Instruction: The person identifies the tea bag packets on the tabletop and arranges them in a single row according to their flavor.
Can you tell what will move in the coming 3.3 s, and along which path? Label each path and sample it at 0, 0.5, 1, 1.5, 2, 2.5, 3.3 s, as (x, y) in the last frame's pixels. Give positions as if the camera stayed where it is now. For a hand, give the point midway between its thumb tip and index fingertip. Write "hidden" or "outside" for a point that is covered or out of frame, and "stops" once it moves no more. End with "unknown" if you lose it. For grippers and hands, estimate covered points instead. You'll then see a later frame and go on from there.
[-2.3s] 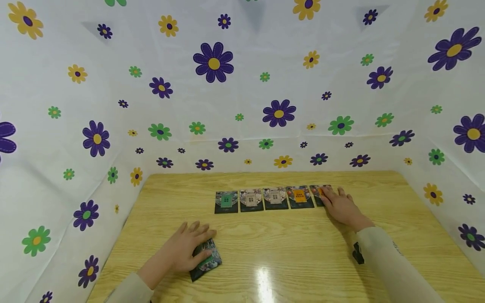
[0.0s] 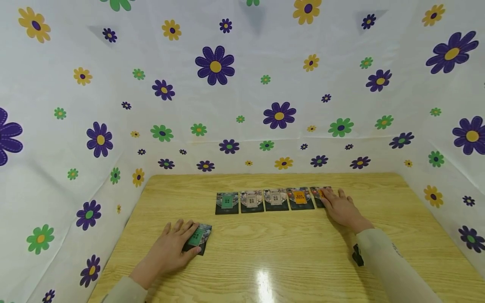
green-labeled dark tea packet: (197, 238) (197, 232) (197, 226) (198, 219) (199, 214) (202, 208) (203, 205)
left hand: (203, 232) (202, 227) (203, 220) (203, 216) (204, 210) (207, 205) (208, 201)

